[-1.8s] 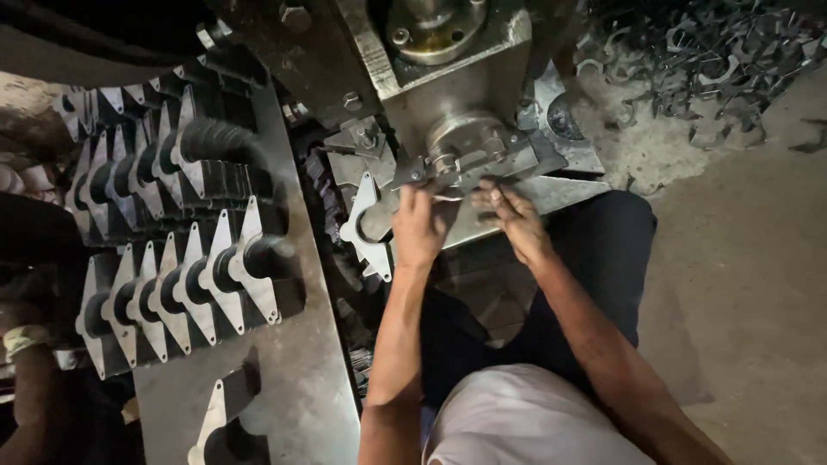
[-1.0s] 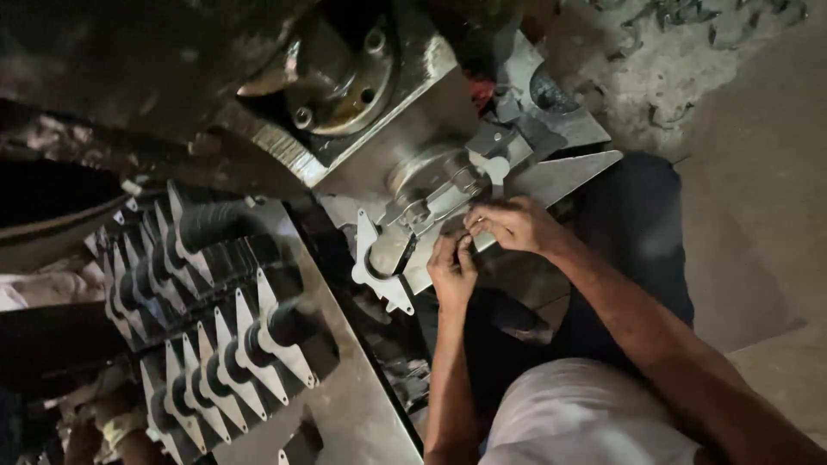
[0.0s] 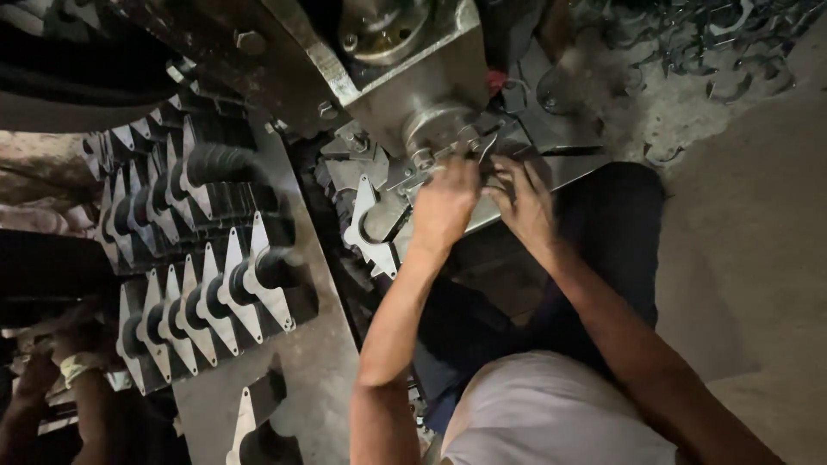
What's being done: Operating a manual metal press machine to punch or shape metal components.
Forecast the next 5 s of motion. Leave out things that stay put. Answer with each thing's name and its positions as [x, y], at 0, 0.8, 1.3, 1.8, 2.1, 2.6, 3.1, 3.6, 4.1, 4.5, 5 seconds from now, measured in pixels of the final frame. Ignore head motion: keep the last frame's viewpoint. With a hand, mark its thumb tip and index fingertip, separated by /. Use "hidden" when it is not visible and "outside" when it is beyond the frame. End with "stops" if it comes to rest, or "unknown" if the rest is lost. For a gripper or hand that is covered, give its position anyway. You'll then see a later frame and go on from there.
flat metal bracket plate: [476, 158] [458, 165] [459, 169] [478, 172] hidden hidden hidden hidden hidden hidden hidden
flat metal bracket plate: [355, 232] [355, 232] [355, 232] [358, 242] [392, 223] [426, 199] [416, 192] [439, 183] [461, 182] [464, 175] [459, 182]
left hand: [473, 184]/[468, 170] [437, 201]/[432, 203] [434, 203]/[429, 204] [335, 231]/[336, 239] [385, 219]/[379, 232] [425, 204]/[430, 219] [437, 226]/[429, 222] [427, 204]/[422, 192] [440, 212]/[442, 208] [449, 212]/[452, 205] [459, 224]/[461, 207]
right hand: [490, 186]/[499, 160] [503, 171]/[492, 159] [491, 174]/[500, 163] [516, 158]/[512, 150] [526, 181]/[502, 196] [470, 213]/[467, 232] [467, 197]/[459, 222] [488, 176]/[471, 176] [474, 209]/[460, 210] [474, 208]/[464, 197] [476, 193]/[491, 147]

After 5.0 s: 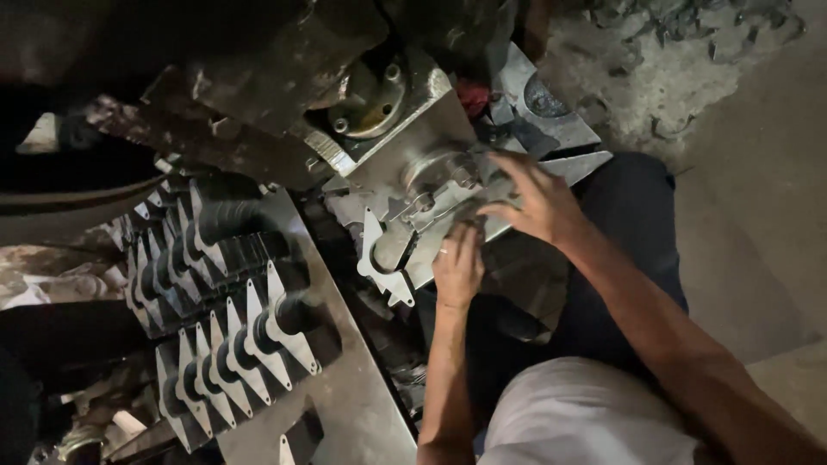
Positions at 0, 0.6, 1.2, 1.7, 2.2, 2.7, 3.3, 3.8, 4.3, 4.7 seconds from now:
flat metal bracket plate: [465, 204] [442, 196] [452, 189] [451, 196] [441, 199] [557, 30] hidden hidden hidden hidden
flat metal bracket plate: [367, 265] [367, 265] [367, 265] [367, 265] [370, 269] [391, 262] [436, 250] [434, 231] [444, 231] [441, 222]
left hand: [475, 241]/[473, 225] [453, 222]/[433, 213] [446, 229]/[438, 231] [443, 230]/[436, 233] [370, 263]/[364, 278] [376, 265]/[372, 275] [436, 251]/[443, 260] [434, 253]/[443, 260] [449, 254]/[436, 252] [435, 240]/[425, 221]
right hand: [485, 210]/[491, 163] [493, 205]/[486, 188] [505, 190]/[497, 179] [499, 192]/[498, 185] [476, 205]/[473, 186] [576, 108]/[585, 113] [482, 254]/[477, 269] [473, 228]/[475, 249] [475, 206]/[462, 245] [479, 201]/[467, 202]

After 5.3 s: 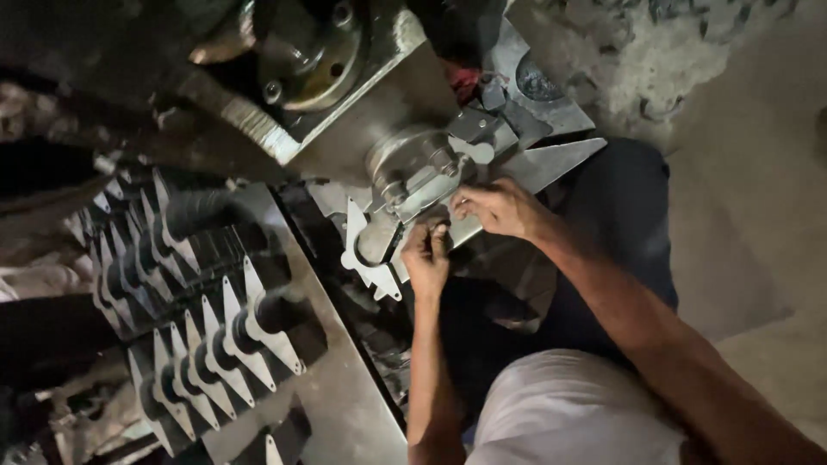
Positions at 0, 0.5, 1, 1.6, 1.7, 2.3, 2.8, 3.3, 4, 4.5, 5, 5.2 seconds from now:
flat metal bracket plate: [447, 186] [450, 186] [463, 163] [434, 166] [436, 169] [436, 175] [438, 175] hidden hidden hidden hidden hidden
flat metal bracket plate: [353, 257] [353, 257] [353, 257] [353, 257] [353, 257] [353, 257] [355, 254] [391, 242] [409, 227] [406, 221] [403, 231] [420, 208]
left hand: [439, 226]/[440, 222] [442, 228]/[441, 227] [459, 201]/[464, 168] [422, 217]/[414, 213] [424, 214]/[417, 212] [427, 211]/[418, 215] [354, 246]/[344, 255] [390, 237]/[393, 253] [435, 244]/[432, 254] [439, 235]/[413, 228] [408, 217]/[407, 213] [428, 217]/[431, 213]
right hand: [464, 205]/[454, 205] [465, 215]/[455, 214] [485, 174]/[488, 155] [480, 179]/[470, 165] [485, 171]/[475, 161] [486, 170]/[483, 166] [471, 169]/[480, 158] [486, 189]/[483, 208] [457, 219]/[460, 241] [475, 206]/[458, 239] [463, 232]/[452, 240] [460, 220]/[452, 233]

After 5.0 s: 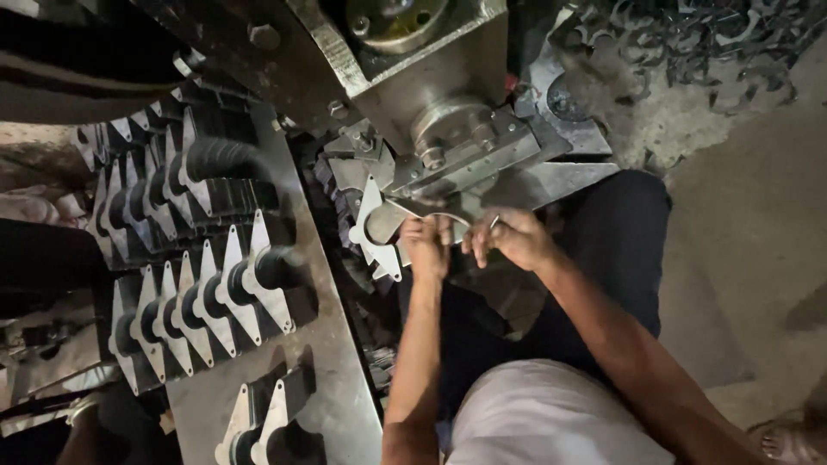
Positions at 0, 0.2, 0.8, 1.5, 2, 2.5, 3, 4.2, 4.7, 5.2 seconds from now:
flat metal bracket plate: [442, 216] [461, 197] [484, 185] [487, 182] [457, 155] [450, 193] [427, 184] [442, 174] [438, 172] [442, 182]
left hand: [434, 209]/[434, 205] [453, 214]/[456, 210] [466, 224]/[466, 220] [473, 228]/[476, 212] [472, 194]/[473, 174] [458, 230]/[449, 223] [435, 215]/[423, 216] [437, 210]/[421, 204] [436, 209]/[422, 209] [372, 217]/[337, 207]
right hand: [494, 231]/[480, 237] [491, 219]/[480, 230] [494, 214]/[482, 209] [492, 195]/[507, 152] [506, 222]/[514, 191] [564, 244]/[573, 219] [524, 229]/[534, 198] [496, 181]/[492, 166] [496, 180]/[492, 166] [486, 173]/[492, 172]

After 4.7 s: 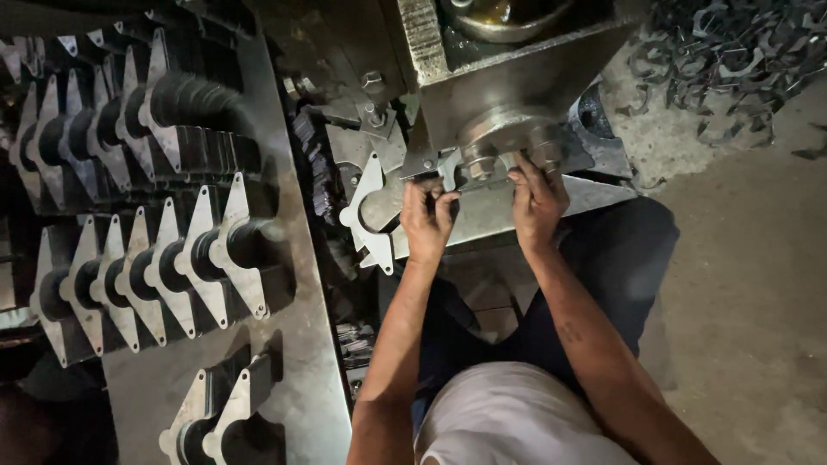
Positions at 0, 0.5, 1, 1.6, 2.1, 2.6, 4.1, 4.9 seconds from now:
flat metal bracket plate: [351, 216] [357, 186] [401, 200] [444, 183] [429, 175] [446, 180] [476, 157] [463, 153]
left hand: [450, 190]/[436, 187] [380, 185]/[345, 167] [385, 189]/[380, 203] [424, 196]/[426, 208] [437, 216]/[425, 210] [424, 183]/[423, 174] [462, 204]/[478, 186] [429, 197]/[423, 197]
right hand: [517, 172]/[517, 156] [508, 163]/[513, 162] [544, 174]/[529, 184] [473, 203]/[466, 222] [470, 190]/[460, 212] [494, 179]/[476, 168] [501, 176]/[526, 144] [505, 181]/[496, 160]

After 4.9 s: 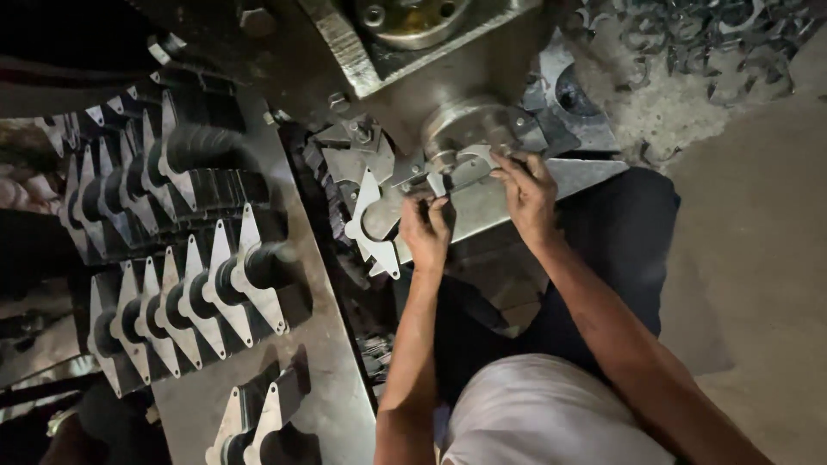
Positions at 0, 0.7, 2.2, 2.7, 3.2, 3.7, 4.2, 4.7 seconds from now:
flat metal bracket plate: [357, 227] [357, 227] [419, 194] [433, 199] [434, 217] [465, 163] [472, 160] [480, 146]
left hand: [436, 197]/[430, 198] [440, 193]/[433, 195] [431, 218]/[432, 226] [445, 226]/[427, 214] [410, 193]/[413, 200] [449, 199]/[456, 191] [453, 210]/[458, 199] [461, 181]/[474, 153]
right hand: [504, 171]/[492, 153] [503, 167]/[506, 167] [472, 207]/[469, 228] [490, 195]/[466, 233] [488, 200]/[463, 200] [475, 198]/[468, 190] [478, 201]/[462, 180] [489, 194]/[492, 177]

